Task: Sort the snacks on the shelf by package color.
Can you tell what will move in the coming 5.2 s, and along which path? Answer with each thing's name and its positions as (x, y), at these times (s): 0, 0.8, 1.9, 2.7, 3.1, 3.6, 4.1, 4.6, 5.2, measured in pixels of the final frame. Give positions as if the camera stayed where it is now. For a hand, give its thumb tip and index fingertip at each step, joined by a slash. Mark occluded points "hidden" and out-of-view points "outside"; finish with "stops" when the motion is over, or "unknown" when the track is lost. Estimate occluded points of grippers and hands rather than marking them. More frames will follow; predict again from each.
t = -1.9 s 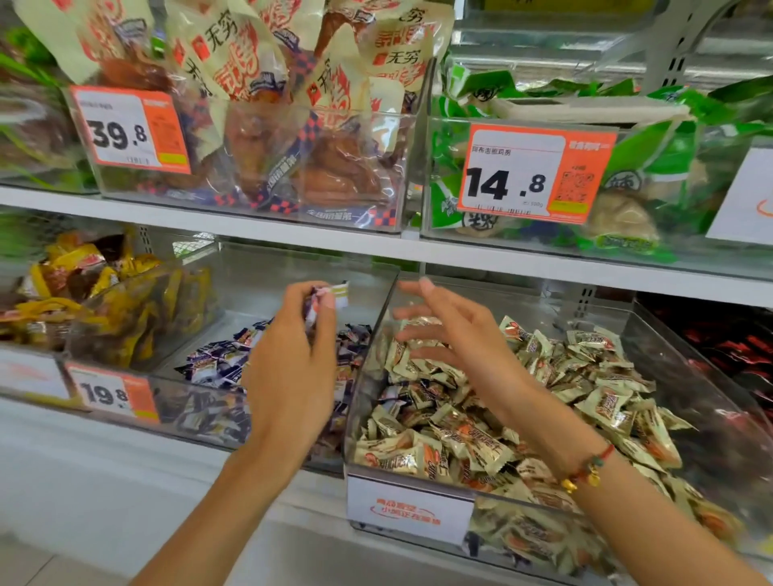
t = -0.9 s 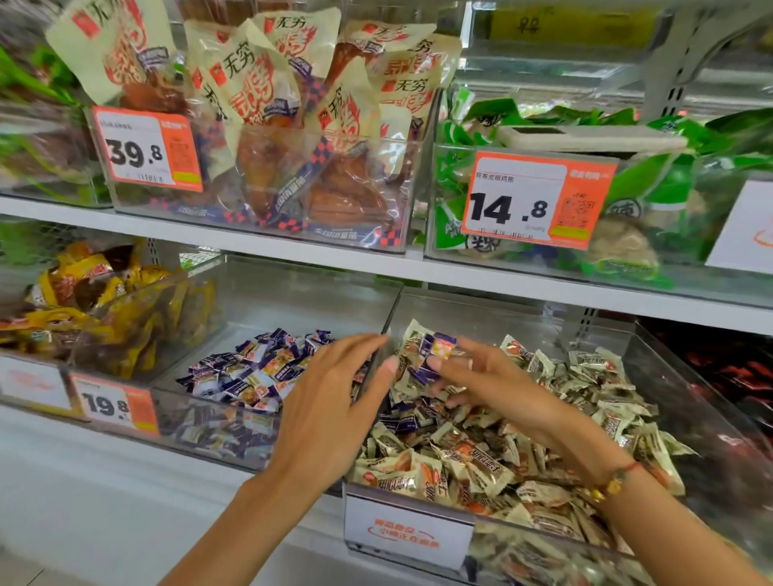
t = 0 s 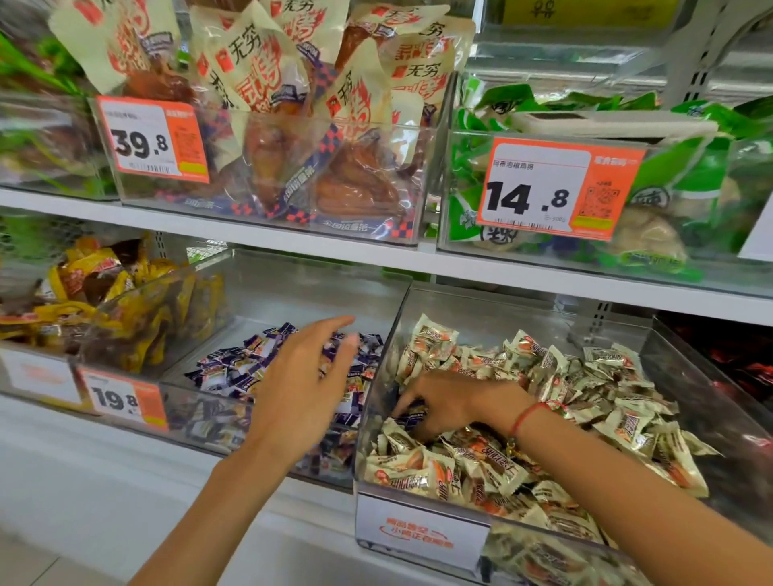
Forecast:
purple and white candy packet: (411, 418) (445, 345) hidden hidden hidden hidden hidden hidden hidden
left hand: (357, 337)/(355, 315) (431, 361)/(421, 321) (385, 364)/(387, 347) (411, 346)/(404, 320) (370, 349)/(357, 322) (387, 378)/(392, 339) (390, 376)/(397, 343) (420, 373)/(400, 331) (465, 381)/(456, 337)
right hand: (413, 431)/(385, 417) (451, 349)/(432, 356) (428, 397)/(420, 396) (417, 351)/(396, 344) (440, 412)/(422, 390) (447, 386)/(440, 375) (447, 385)/(445, 371) (458, 372)/(443, 372) (468, 358)/(455, 358)

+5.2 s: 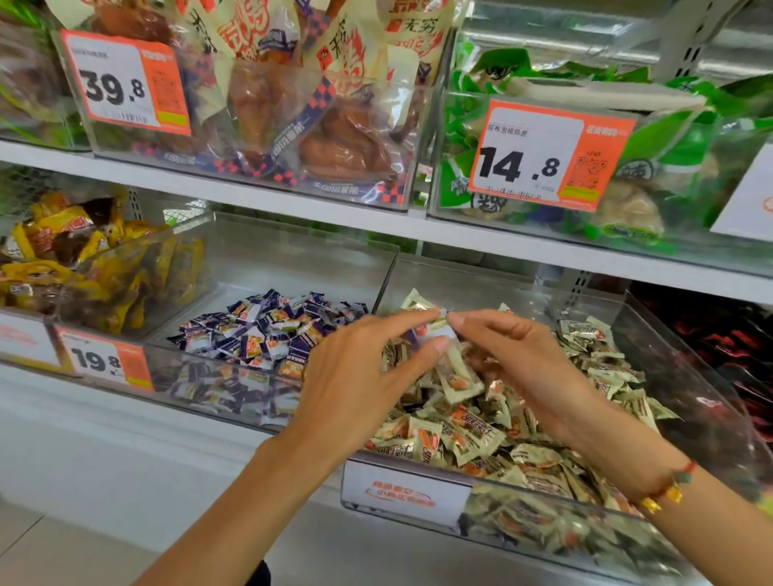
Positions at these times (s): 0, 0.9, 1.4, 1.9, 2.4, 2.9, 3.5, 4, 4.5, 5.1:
purple and white candy packet: hidden hidden hidden (475, 383) (480, 392) (485, 402) (470, 360) (388, 306) (351, 311) (350, 309)
left hand: (450, 343)/(443, 302) (375, 328)/(393, 305) (371, 328)/(393, 311) (372, 330)/(394, 308) (373, 331)/(395, 310) (371, 330)/(393, 313) (378, 327)/(391, 313) (391, 303)/(405, 294) (351, 304)/(360, 304) (356, 306)/(362, 316)
right hand: (453, 323)/(441, 323) (385, 389)/(384, 331) (403, 394)/(378, 368) (514, 365)/(510, 337) (441, 386)/(428, 376) (501, 396)/(467, 381) (476, 374)/(481, 360) (417, 298)/(413, 298) (383, 373)/(393, 367) (374, 379)/(381, 372)

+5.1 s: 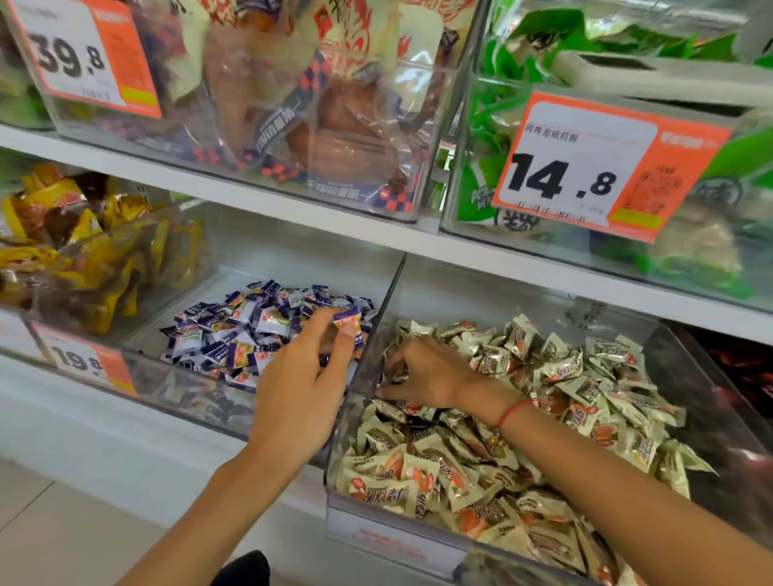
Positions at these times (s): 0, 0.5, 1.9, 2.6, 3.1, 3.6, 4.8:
purple and white candy packet: (348, 323) (333, 299) hidden hidden hidden hidden hidden
purple and white candy packet: hidden (388, 310) (333, 321) (330, 324) (328, 318) (319, 327) (331, 333)
purple and white candy packet: hidden hidden hidden (409, 417) (411, 372) (368, 319) (377, 327)
left hand: (353, 324)/(359, 336) (334, 296)/(350, 295) (348, 317)/(346, 317) (354, 323)/(363, 328) (344, 315)/(362, 301) (354, 317)/(310, 338) (359, 320)/(322, 345)
right hand: (374, 390)/(382, 381) (383, 334)/(373, 303) (435, 427)/(403, 398) (410, 427)/(400, 405) (425, 362)/(427, 362) (395, 319)/(385, 318) (414, 423)/(387, 401)

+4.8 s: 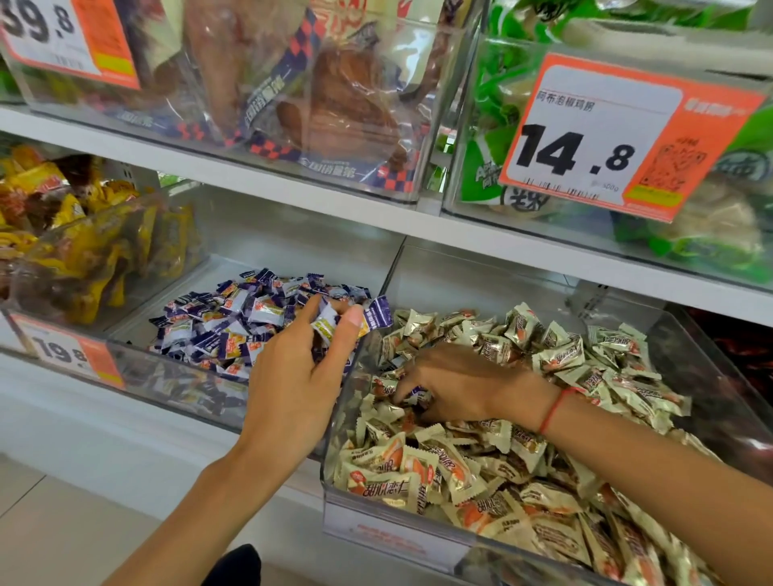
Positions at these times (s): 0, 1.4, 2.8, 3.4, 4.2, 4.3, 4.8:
purple and white candy packet: hidden hidden hidden hidden (390, 328) (376, 315) (329, 310)
left hand: (355, 308)/(316, 335) (380, 345)/(386, 300) (371, 353)/(380, 303) (371, 349)/(376, 298) (425, 330)/(424, 315) (401, 315)/(417, 315) (345, 316)/(338, 282)
right hand: (412, 414)/(384, 392) (407, 410)/(372, 385) (420, 409)/(398, 381) (489, 322)/(469, 304) (409, 365)/(406, 334) (407, 340)/(401, 300) (405, 385)/(389, 350)

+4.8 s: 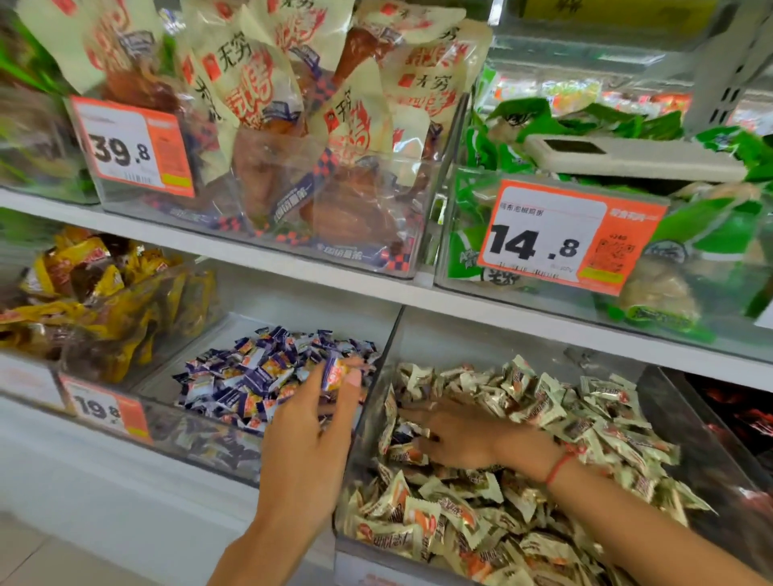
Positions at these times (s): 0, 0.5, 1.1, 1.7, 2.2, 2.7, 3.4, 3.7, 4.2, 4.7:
purple and white candy packet: hidden (409, 410) (421, 402) (336, 361) (333, 365) (354, 376) (330, 373) (329, 371) (350, 383) (273, 354)
purple and white candy packet: hidden hidden hidden hidden hidden hidden hidden hidden (457, 380) (355, 333)
left hand: (354, 378)/(347, 345) (359, 375)/(354, 351) (359, 367)/(353, 350) (363, 344)/(335, 353) (356, 355)/(331, 353) (386, 364)/(345, 377) (357, 360)/(330, 407) (356, 357)/(332, 403) (377, 375)/(351, 381) (296, 337)/(284, 350)
right hand: (409, 439)/(394, 404) (408, 404)/(400, 403) (418, 411)/(406, 397) (411, 354)/(398, 347) (414, 398)/(398, 377) (441, 383)/(429, 380) (400, 391)/(398, 382) (399, 410)/(397, 397) (437, 391)/(425, 374) (325, 343)/(327, 331)

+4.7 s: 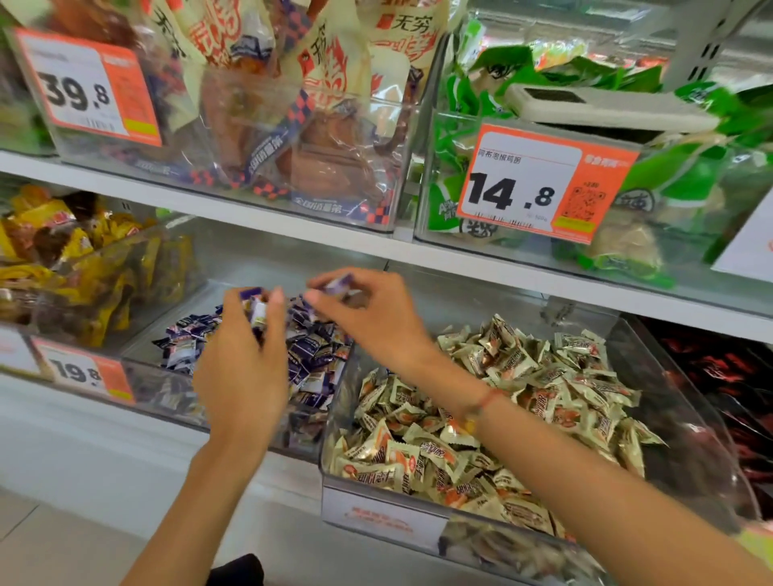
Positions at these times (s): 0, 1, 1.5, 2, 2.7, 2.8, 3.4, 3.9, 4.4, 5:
purple and white candy packet: hidden (411, 333) (338, 314) (345, 323) hidden hidden hidden hidden hidden hidden
purple and white candy packet: hidden (408, 365) (409, 361) (409, 357) (404, 297) (375, 284) hidden hidden hidden hidden
purple and white candy packet: hidden hidden hidden hidden hidden hidden hidden hidden (396, 302) (326, 314)
left hand: (277, 291)/(266, 305) (320, 325)/(320, 307) (329, 303)/(331, 285) (364, 333)/(363, 313) (378, 318)/(382, 291) (373, 306)/(371, 280) (334, 325)/(328, 293) (325, 328)/(317, 294) (390, 312)/(381, 300) (325, 315)/(321, 309)
right hand: (307, 297)/(309, 286) (404, 336)/(403, 326) (375, 307)/(361, 316) (406, 340)/(416, 346) (401, 315)/(395, 298) (365, 300)/(362, 288) (369, 300)/(352, 288) (401, 371)/(379, 365) (388, 324)/(403, 304) (411, 361)/(386, 369)

